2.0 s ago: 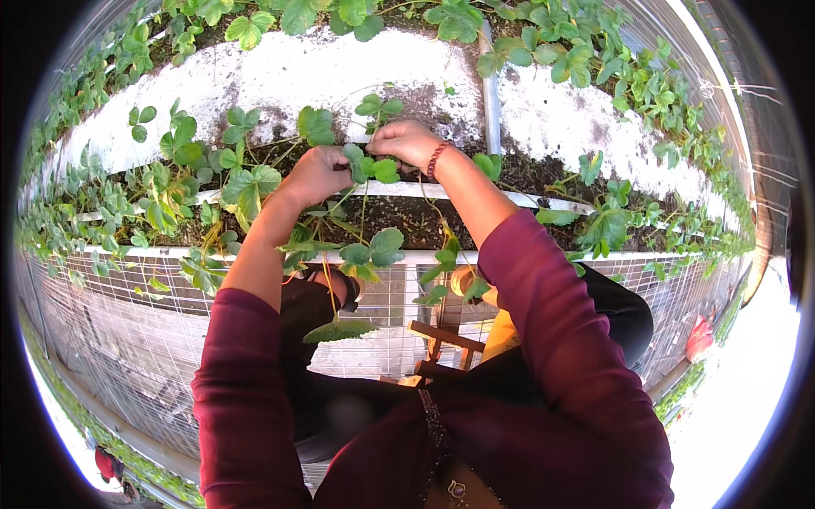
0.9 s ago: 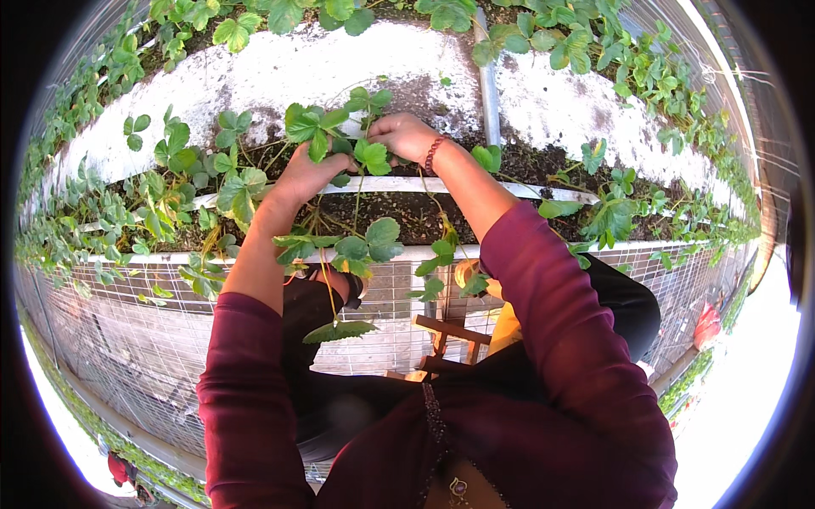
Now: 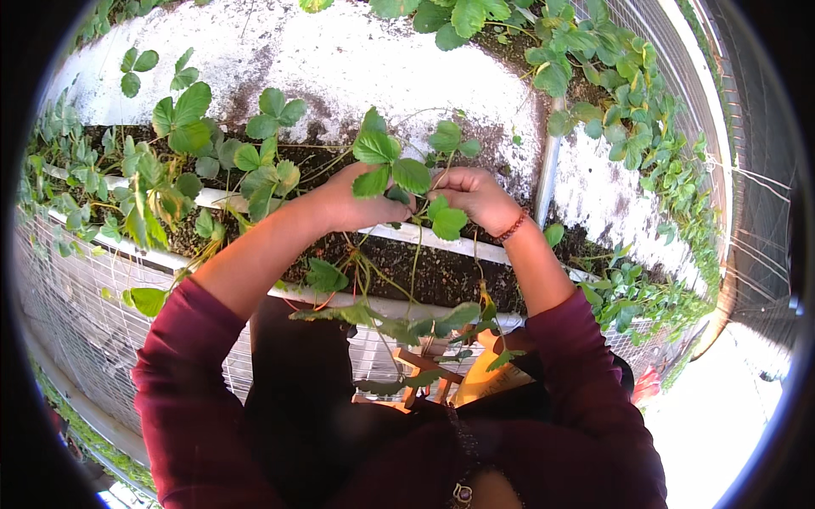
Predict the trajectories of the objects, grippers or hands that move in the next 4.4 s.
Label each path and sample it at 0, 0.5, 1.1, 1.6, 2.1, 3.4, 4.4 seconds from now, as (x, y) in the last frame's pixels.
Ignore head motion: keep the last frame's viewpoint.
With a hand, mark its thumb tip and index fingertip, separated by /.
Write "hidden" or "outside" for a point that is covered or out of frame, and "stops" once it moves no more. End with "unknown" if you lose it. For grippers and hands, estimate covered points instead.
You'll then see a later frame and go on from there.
strawberry runner with small leaves: (450, 144) (444, 136) (422, 157) (450, 161) (451, 161) (562, 197) hidden
left hand: (409, 216)/(409, 201) (403, 223)/(405, 206) (396, 208)/(408, 195) (346, 124)/(365, 127) (381, 229)/(380, 219) (501, 211)/(482, 198) (351, 365)/(356, 335)
right hand: (433, 197)/(430, 195) (424, 186)/(424, 185) (429, 208)/(422, 202) (459, 217)/(455, 222) (411, 214)/(418, 210) (533, 220)/(515, 204) (537, 406)/(542, 400)

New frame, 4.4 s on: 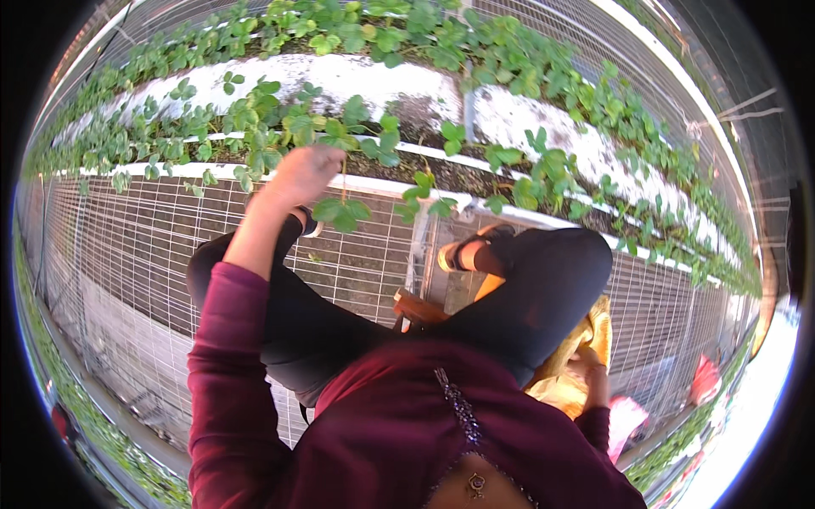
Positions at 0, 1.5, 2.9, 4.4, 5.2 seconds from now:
strawberry leaf with long stalk: (379, 148) (379, 148) (379, 148) (381, 94) (370, 95)
left hand: (338, 166)/(344, 155) (335, 141)/(341, 141) (342, 164)/(334, 159) (339, 173)/(339, 154) (333, 179)/(335, 170)
right hand: (566, 364)/(572, 359) (358, 156)/(363, 159) (363, 156)/(366, 151) (357, 139)/(357, 141) (356, 135)/(356, 135)

